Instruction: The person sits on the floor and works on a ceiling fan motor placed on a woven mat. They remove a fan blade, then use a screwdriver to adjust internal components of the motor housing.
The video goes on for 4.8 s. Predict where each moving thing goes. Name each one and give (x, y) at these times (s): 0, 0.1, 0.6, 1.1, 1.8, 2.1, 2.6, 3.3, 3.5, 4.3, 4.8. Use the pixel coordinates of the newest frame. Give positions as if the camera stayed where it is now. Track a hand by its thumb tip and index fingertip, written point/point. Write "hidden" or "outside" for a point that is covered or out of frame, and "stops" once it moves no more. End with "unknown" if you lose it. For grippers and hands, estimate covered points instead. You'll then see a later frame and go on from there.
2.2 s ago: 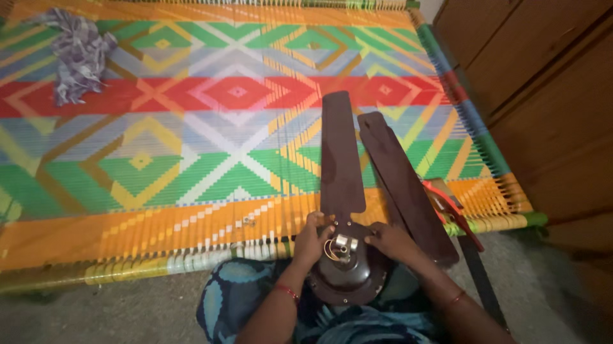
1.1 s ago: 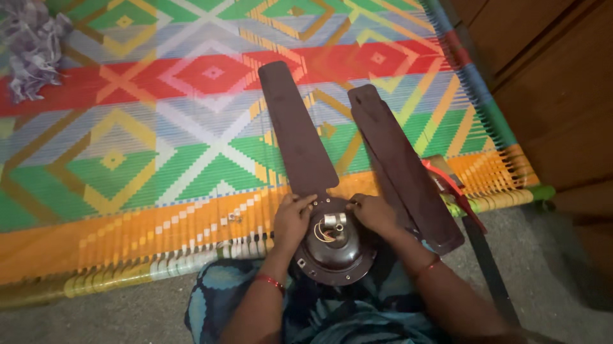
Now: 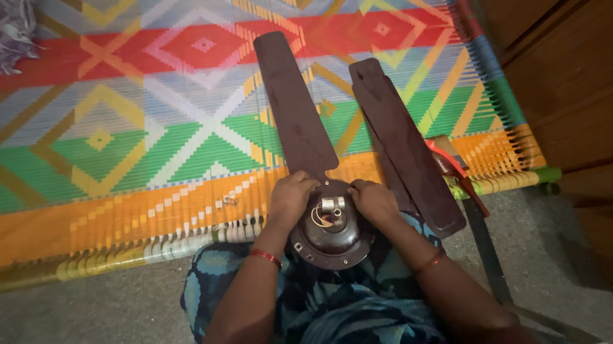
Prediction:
round brown ceiling fan motor: (331, 226) (331, 226) (322, 229) (324, 230) (300, 241) (301, 237) (316, 230) (306, 251) (310, 256) (326, 268) (325, 258)
small metal screw: hidden hidden hidden (315, 188) (315, 189) (315, 190) (314, 190) (200, 180) (201, 182) (215, 198) hidden
left hand: (312, 188)/(317, 185) (313, 189)/(315, 186) (321, 189)/(312, 185) (308, 188)/(314, 184) (314, 190)/(307, 187) (311, 188)/(304, 185) (313, 192)/(308, 189) (205, 178)/(203, 172) (207, 178)/(203, 174) (209, 195)/(211, 193) (225, 186)/(225, 178)

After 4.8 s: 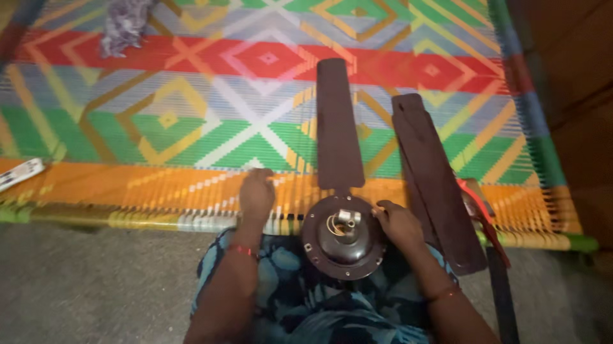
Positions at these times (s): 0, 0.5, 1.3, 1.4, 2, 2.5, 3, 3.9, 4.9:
round brown ceiling fan motor: (344, 238) (330, 228) (330, 228) (330, 228) (346, 241) stops
black-handled screwdriver: (377, 208) (407, 189) (368, 181) (369, 185) (369, 186) (367, 184) (367, 187) (360, 186) (355, 184)
left hand: (270, 180)/(272, 173) (368, 250)/(372, 244) (387, 340)/(397, 339) (365, 252)/(371, 250) (316, 209)/(316, 203) (324, 211)/(324, 203) stops
right hand: (375, 210)/(381, 203) (399, 193)/(406, 178) (373, 174)/(378, 161) (375, 181)/(380, 167) (374, 183)/(379, 170) (369, 182)/(376, 171) (367, 186)/(374, 174) (358, 182)/(360, 177) (349, 178)/(354, 166)

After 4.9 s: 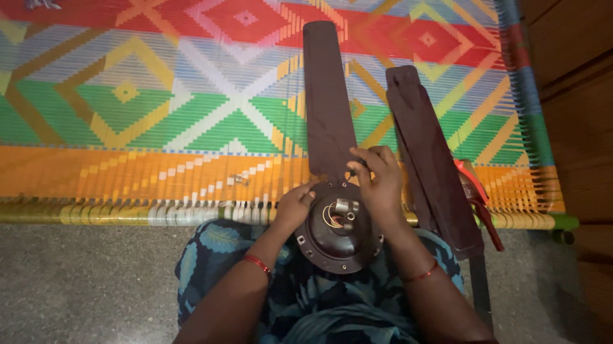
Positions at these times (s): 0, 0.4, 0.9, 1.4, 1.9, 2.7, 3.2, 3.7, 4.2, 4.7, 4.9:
right hand: (349, 164)/(354, 150) (357, 167)/(357, 149) (350, 167)/(357, 158) (369, 162)/(363, 153) (366, 166)/(363, 158) (364, 168)/(360, 157) (368, 167)/(364, 157) (367, 168)/(368, 160) (365, 168)/(364, 162) (360, 169)/(365, 162) (370, 166)/(371, 152)

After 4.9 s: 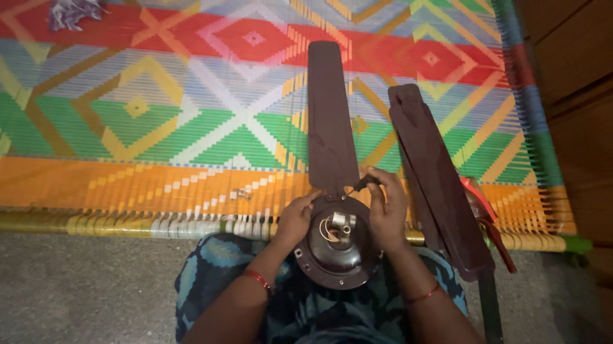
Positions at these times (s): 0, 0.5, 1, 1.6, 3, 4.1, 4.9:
black-handled screwdriver: (361, 184) (357, 185) (357, 187) (359, 183) (350, 185) (350, 185) (406, 181)
right hand: (370, 184)/(371, 170) (366, 182)/(363, 175) (362, 185)/(362, 181) (370, 180)/(366, 174) (359, 186)/(354, 177) (365, 192)/(354, 181) (417, 171)/(420, 156)

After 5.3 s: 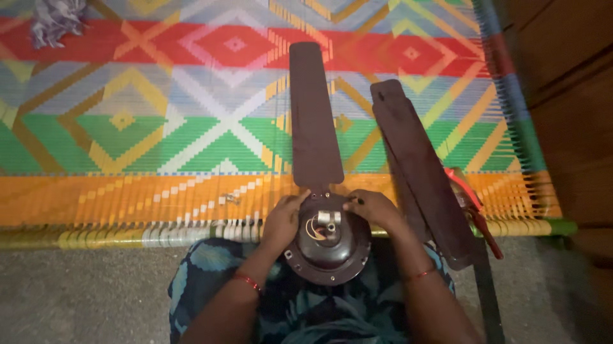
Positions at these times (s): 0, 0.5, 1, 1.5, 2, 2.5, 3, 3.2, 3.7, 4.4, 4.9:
round brown ceiling fan motor: (328, 240) (328, 235) (330, 238) (330, 237) (327, 232) (324, 233) (325, 230) (323, 231) (323, 231) (319, 225) (319, 228)
small metal screw: (327, 195) (327, 195) (333, 188) (338, 195) (268, 175) (198, 192) hidden hidden hidden hidden hidden
left hand: (295, 210)/(307, 190) (302, 205)/(305, 188) (325, 187)/(330, 183) (331, 196)/(335, 192) (271, 173)/(271, 167) (199, 190)/(202, 182) (215, 193)/(219, 191) (217, 195)/(217, 196) (218, 196)/(219, 194) outside unknown
right hand: (345, 207)/(351, 200) (345, 199)/(349, 204) (348, 199)/(348, 200) (347, 198)/(346, 199) (347, 198)/(346, 198) (344, 199)/(345, 197) (342, 197)/(345, 195) (340, 197)/(343, 196) (340, 197)/(342, 195) (336, 198)/(339, 194) (338, 193)/(339, 191)

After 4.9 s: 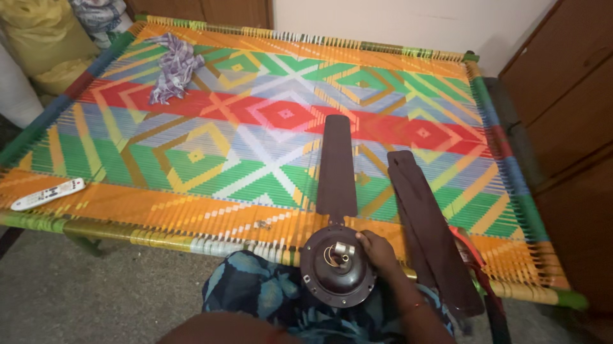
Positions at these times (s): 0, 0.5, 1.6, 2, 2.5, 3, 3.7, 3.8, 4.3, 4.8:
round brown ceiling fan motor: (338, 267) (340, 268) (346, 263) (341, 258) (343, 249) (342, 246) (342, 250) (343, 250) (344, 247) (348, 246)
brown fan blade: (337, 166) (337, 166) (343, 166) (340, 164) (343, 162) (341, 163) (400, 200) (413, 209) (419, 218) (421, 215)
right hand: (358, 235)/(358, 236) (361, 234)/(363, 238) (368, 236)/(370, 241) (367, 234)/(369, 239) (371, 227)/(375, 227) (351, 210)/(363, 207) (454, 248)/(454, 238) (469, 264)/(469, 254) (470, 283)/(476, 271) (460, 258)/(472, 259)

